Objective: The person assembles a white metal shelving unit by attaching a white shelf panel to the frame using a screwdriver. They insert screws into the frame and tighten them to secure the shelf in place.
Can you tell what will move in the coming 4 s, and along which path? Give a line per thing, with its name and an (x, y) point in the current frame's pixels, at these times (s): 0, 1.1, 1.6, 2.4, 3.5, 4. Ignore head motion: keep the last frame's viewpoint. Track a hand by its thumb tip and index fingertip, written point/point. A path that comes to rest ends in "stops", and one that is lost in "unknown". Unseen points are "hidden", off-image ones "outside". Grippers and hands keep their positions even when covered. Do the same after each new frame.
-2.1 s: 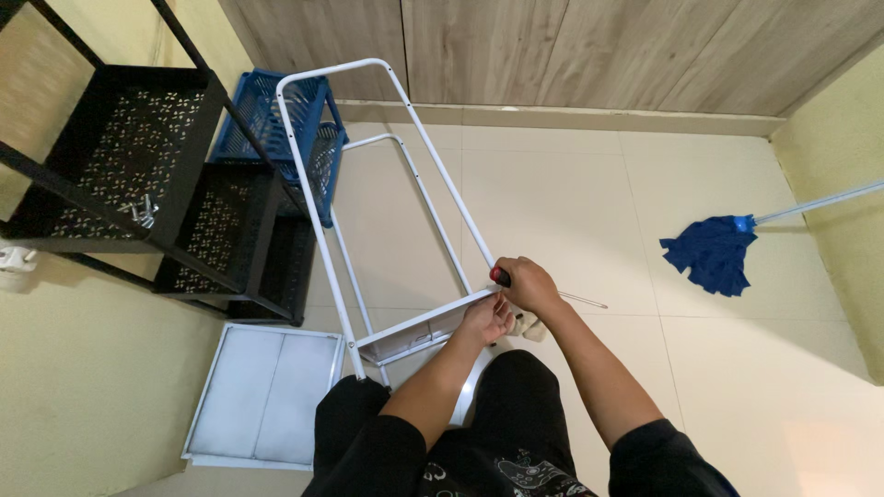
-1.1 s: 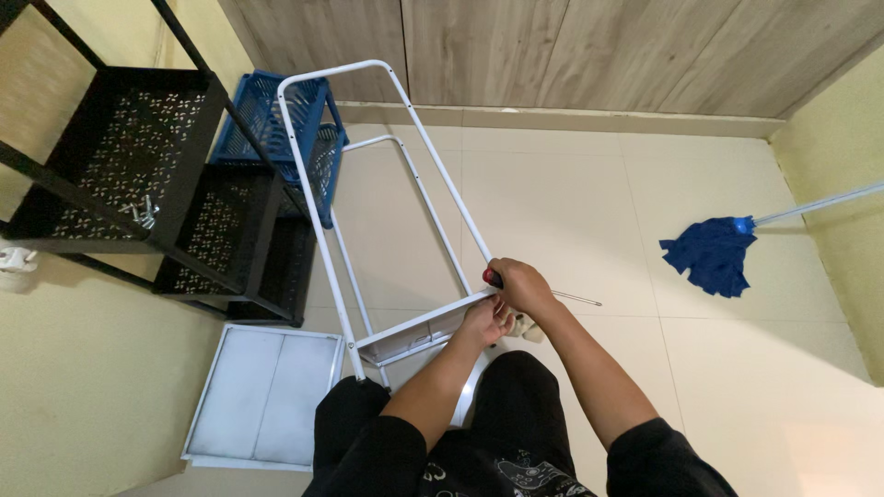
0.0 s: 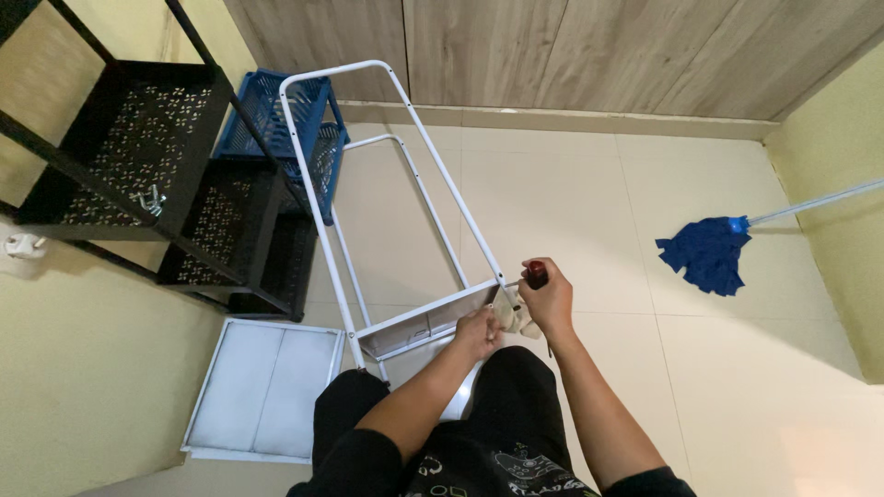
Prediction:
red and black screwdriver: (539, 287) (502, 341) (488, 358) (489, 353) (484, 344) (484, 345)
small metal screw: (512, 283) (464, 314) (456, 324) (452, 326) stops
left hand: (492, 298)/(495, 306) (450, 313)/(455, 300) (440, 317)/(447, 310) (440, 324)/(443, 313) (433, 323)/(431, 295) (429, 320)/(429, 296)
right hand: (521, 278)/(527, 265) (478, 326)/(489, 317) (466, 337)/(475, 333) (467, 333)/(475, 325) (461, 331)/(471, 315) (459, 332)/(468, 320)

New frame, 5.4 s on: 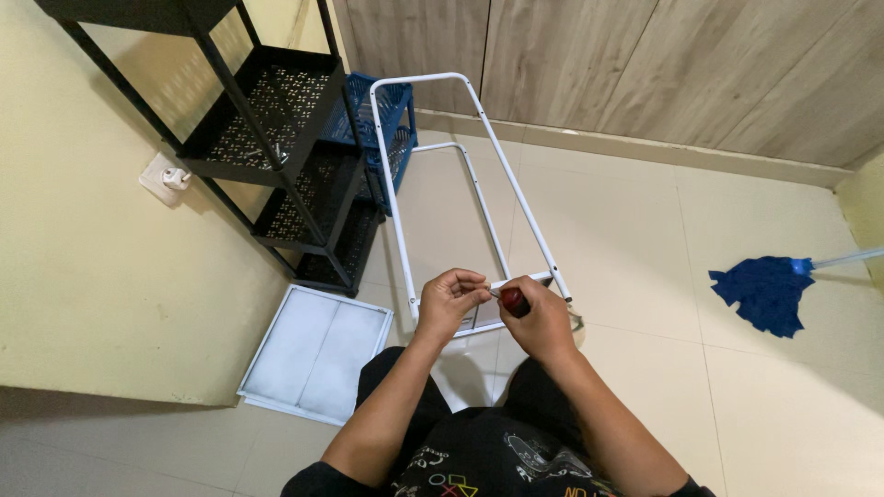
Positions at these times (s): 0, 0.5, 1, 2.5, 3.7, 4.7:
red and black screwdriver: (512, 302) (516, 299) (513, 299) (506, 298) (460, 298) (510, 281)
small metal screw: (493, 294) (493, 292) (492, 294) (476, 293) (353, 262) hidden
left hand: (488, 292)/(483, 280) (484, 293)/(486, 275) (485, 295)/(486, 270) (473, 293)/(459, 251) (341, 252)/(346, 250) (303, 256)/(289, 246)
right hand: (499, 304)/(506, 291) (498, 303)/(507, 289) (498, 304)/(506, 289) (486, 303)/(494, 293) (427, 301)/(431, 285) (509, 274)/(526, 243)

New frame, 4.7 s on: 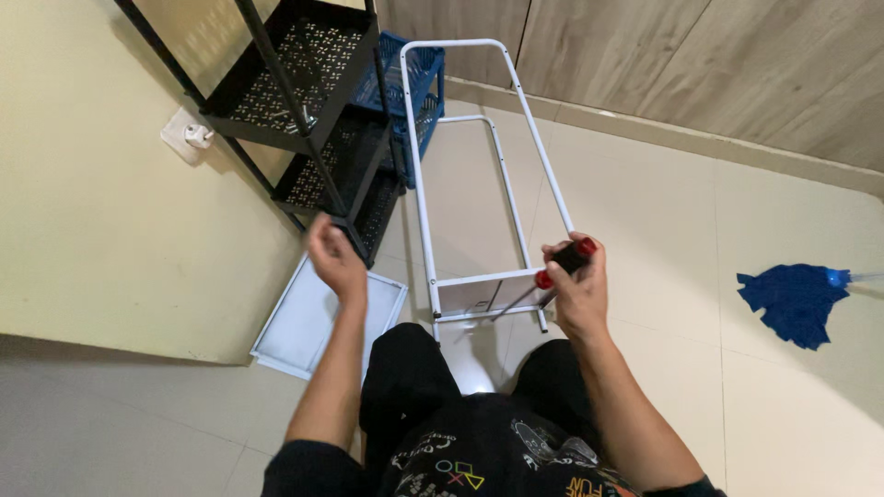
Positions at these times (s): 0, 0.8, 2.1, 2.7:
red and black screwdriver: (550, 275) (473, 254) (474, 254) (461, 245)
left hand: (335, 230)/(322, 219) (447, 297)/(440, 280) (447, 295)/(441, 276) (448, 296)/(430, 276)
right hand: (549, 267)/(571, 237) (466, 255)/(484, 226) (467, 255)/(486, 225) (456, 252)/(466, 200)

